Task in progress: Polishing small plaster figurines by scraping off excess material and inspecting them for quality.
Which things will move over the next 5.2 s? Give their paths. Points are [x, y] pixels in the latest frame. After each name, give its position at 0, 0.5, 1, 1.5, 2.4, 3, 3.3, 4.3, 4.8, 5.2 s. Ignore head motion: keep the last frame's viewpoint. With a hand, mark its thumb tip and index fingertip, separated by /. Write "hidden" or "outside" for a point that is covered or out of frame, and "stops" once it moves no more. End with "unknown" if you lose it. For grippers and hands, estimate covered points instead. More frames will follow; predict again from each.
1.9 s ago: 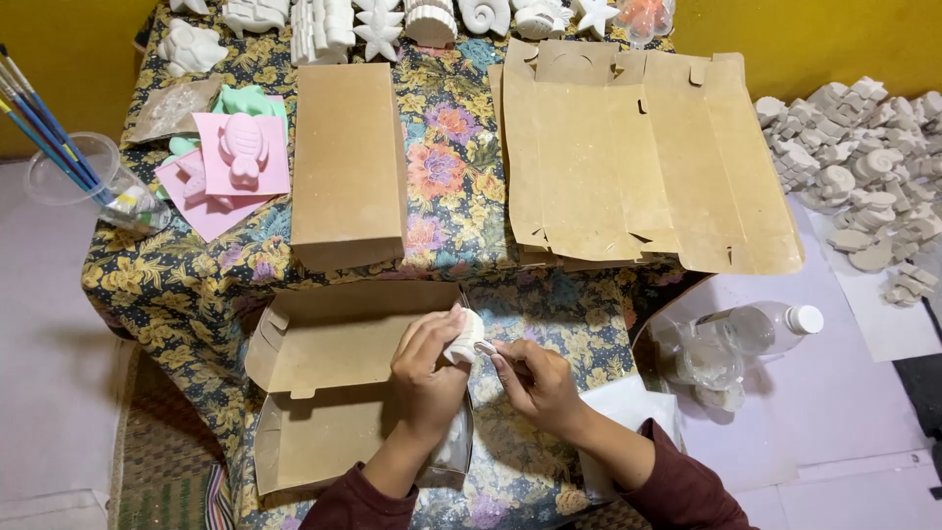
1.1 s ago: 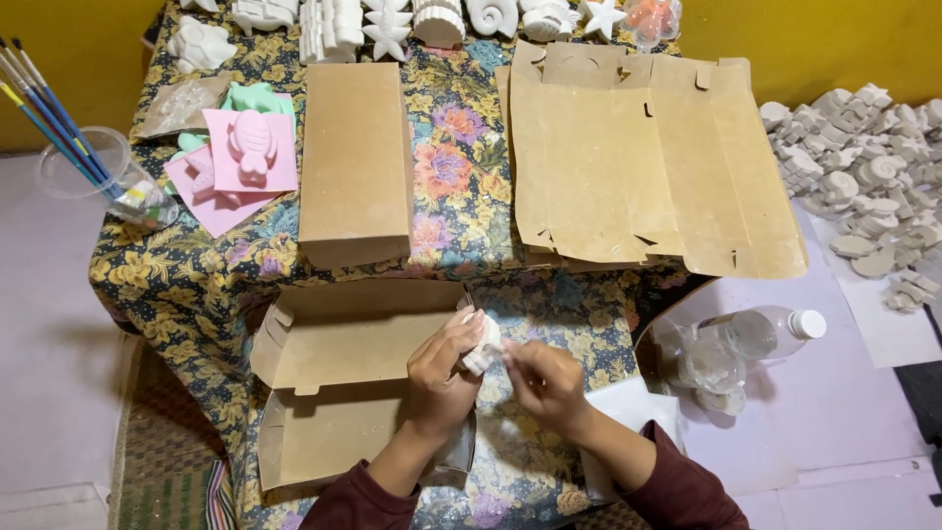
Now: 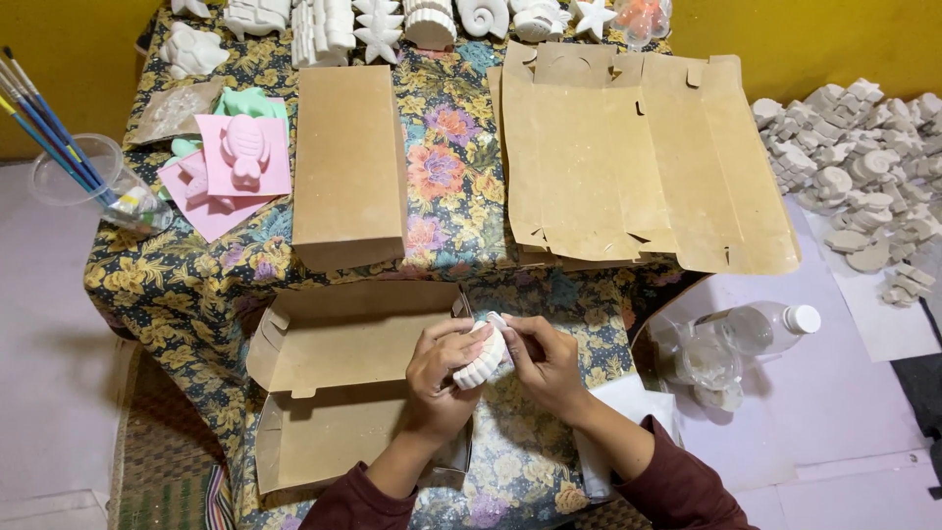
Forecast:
white plaster scallop shell: [481, 358] [489, 348] [472, 325] [465, 328] [477, 337] [458, 352] [456, 354] [459, 350] [473, 351] [464, 347]
thin metal scraping tool: [502, 324] [534, 356] [525, 360] [496, 354] [497, 346] [505, 363] [502, 353] stops
left hand: [498, 366]/[477, 352] [477, 355]/[484, 310] [433, 323]/[471, 288] [432, 334]/[467, 295] [453, 345]/[484, 307] [419, 327]/[483, 328] [422, 327]/[480, 334] [426, 330]/[473, 320] [452, 336]/[487, 326] [435, 333]/[474, 317]
right hand: [507, 337]/[505, 323] [526, 352]/[514, 343] [512, 368]/[503, 330] [499, 365]/[491, 364] [507, 354]/[503, 366] [509, 364]/[509, 360] [503, 352]/[503, 350] [504, 356]/[507, 352] [504, 354]/[503, 351] [511, 359]/[513, 354]

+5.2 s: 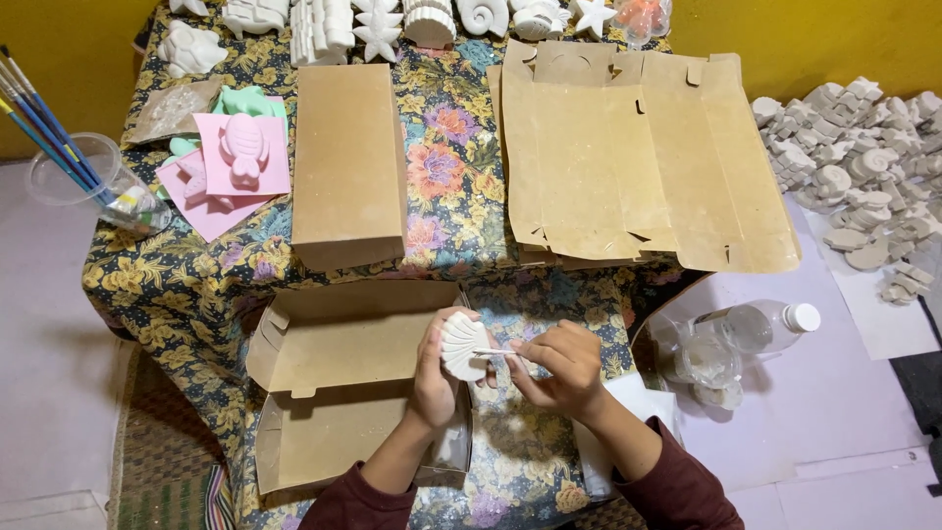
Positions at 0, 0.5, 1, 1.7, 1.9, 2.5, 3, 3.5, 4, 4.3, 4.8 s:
white plaster scallop shell: [464, 346] [464, 348] [481, 348] [465, 348] [464, 348] [485, 355] [463, 348] [480, 352] [467, 348] [470, 348] [483, 355]
thin metal scraping tool: [500, 352] [499, 351] [494, 362] [503, 351] [503, 351] [499, 374] [504, 352] [496, 369] [505, 352] [502, 356] [494, 387]
left hand: [435, 332]/[474, 316] [436, 329]/[472, 319] [461, 336]/[492, 325] [440, 322]/[477, 319] [439, 322]/[474, 319] [467, 334]/[500, 330] [437, 321]/[474, 319] [466, 328]/[491, 327] [446, 318]/[481, 322] [453, 317]/[488, 323] [472, 324]/[499, 330]
right hand: [511, 357]/[513, 352] [510, 354]/[506, 349] [506, 365]/[499, 359] [512, 353]/[511, 349] [514, 354]/[511, 349] [510, 376]/[505, 370] [514, 356]/[511, 349] [508, 371]/[504, 366] [515, 353]/[515, 352] [513, 356]/[512, 354] [510, 386]/[506, 381]

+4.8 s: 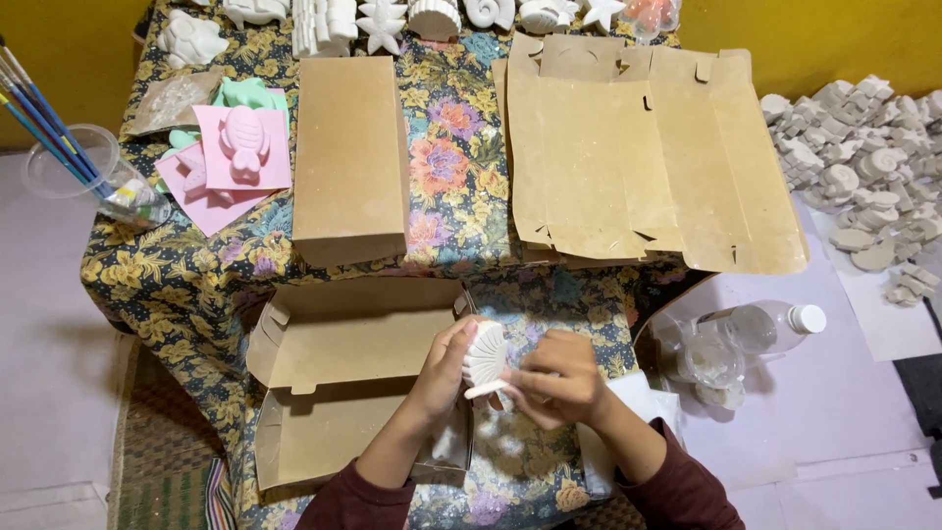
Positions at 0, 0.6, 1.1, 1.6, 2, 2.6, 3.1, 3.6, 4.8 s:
white plaster scallop shell: [484, 355] [469, 348] [481, 354] [467, 348] [475, 353] [468, 350] [473, 353] [466, 347] [482, 352]
thin metal scraping tool: [495, 387] [504, 358] [490, 386] [505, 360] [497, 376] [509, 364] [501, 375] [520, 327] [521, 332]
left hand: [473, 324]/[500, 329] [450, 317]/[485, 323] [469, 322]/[496, 331] [447, 314]/[482, 319] [461, 316]/[499, 331] [452, 316]/[491, 329] [460, 315]/[497, 332] [441, 322]/[482, 317] [458, 331]/[497, 321]
right hand: [512, 387]/[507, 381] [517, 358]/[515, 357] [507, 385]/[503, 382] [519, 363]/[514, 359] [513, 377]/[510, 374] [520, 365]/[520, 364] [518, 376]/[515, 375] [526, 337]/[526, 331] [530, 338]/[531, 331]

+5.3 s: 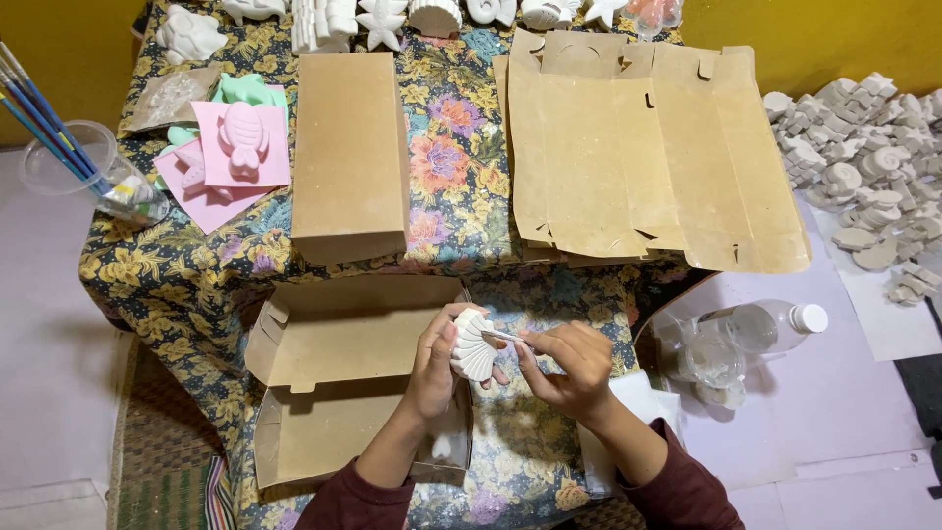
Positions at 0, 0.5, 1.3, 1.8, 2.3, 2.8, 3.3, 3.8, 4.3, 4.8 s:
white plaster scallop shell: [473, 344] [493, 356] [486, 349] [470, 342] [472, 346] [490, 352] [469, 345] [486, 352] [472, 346] [487, 352]
left hand: [446, 325]/[480, 314] [471, 334]/[504, 325] [466, 330]/[496, 321] [443, 317]/[481, 313] [449, 320]/[486, 317] [468, 326]/[504, 327] [444, 317]/[484, 317] [468, 323]/[501, 326] [451, 316]/[489, 316] [463, 320]/[510, 326]

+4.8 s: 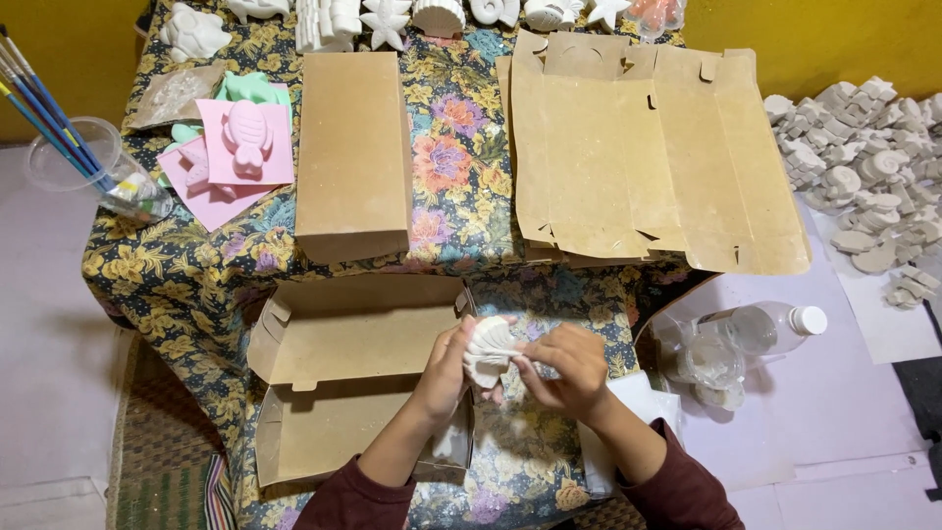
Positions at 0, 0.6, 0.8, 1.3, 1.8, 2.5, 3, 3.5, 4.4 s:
white plaster scallop shell: [489, 352] [466, 346] [470, 348] [471, 349] [462, 340] [474, 343] [477, 347] [467, 338] [529, 397]
thin metal scraping tool: [509, 353] [507, 343] [506, 332] [495, 366] [491, 368] [490, 358] [495, 337] [524, 299] hidden
left hand: [466, 319]/[512, 326] [444, 312]/[494, 319] [451, 312]/[495, 340] [451, 312]/[501, 324] [432, 312]/[480, 312] [447, 315]/[494, 318] [453, 321]/[493, 320] [430, 313]/[498, 320] [519, 393]/[514, 353]
right hand: [522, 358]/[519, 353] [516, 350]/[518, 355] [518, 342]/[517, 342] [503, 364]/[496, 368] [503, 367]/[501, 381] [495, 362]/[493, 369] [501, 357]/[501, 360] [534, 314]/[536, 312] [510, 431]/[530, 369]

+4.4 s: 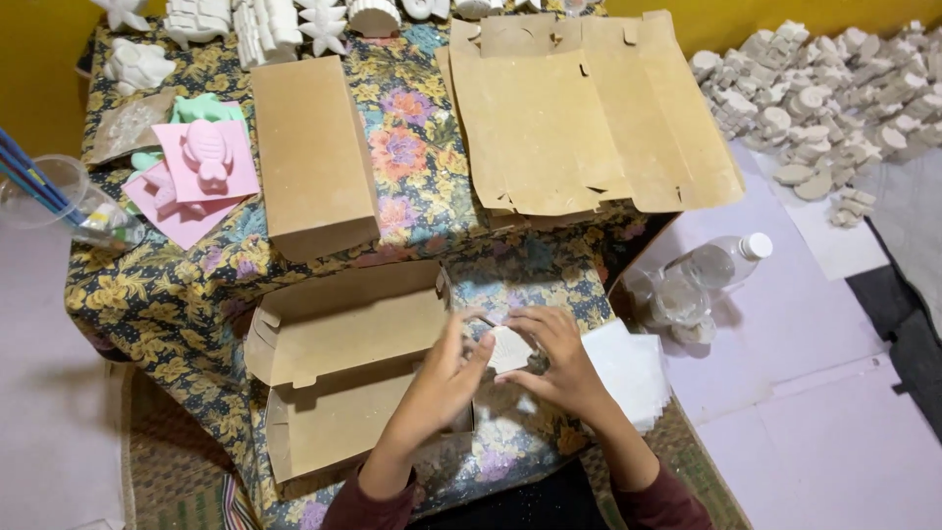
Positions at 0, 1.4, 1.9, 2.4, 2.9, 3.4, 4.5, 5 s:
small clear plastic bag: [624, 372] [624, 359] [571, 348] [484, 365] [423, 416] [464, 354] [448, 393] [410, 375]
left hand: [493, 338]/[486, 311] [577, 340]/[576, 348] [539, 362]/[544, 343] [422, 353]/[419, 335] [451, 439]/[410, 411] [448, 379]/[391, 357] [460, 398]/[449, 378] [407, 373]/[414, 381]
right hand: [495, 382]/[503, 323] [643, 357]/[642, 338] [575, 375]/[584, 334] [566, 379]/[571, 398] [525, 406]/[528, 393] [522, 359]/[519, 358] [537, 363]/[520, 382] [516, 378]/[510, 352]

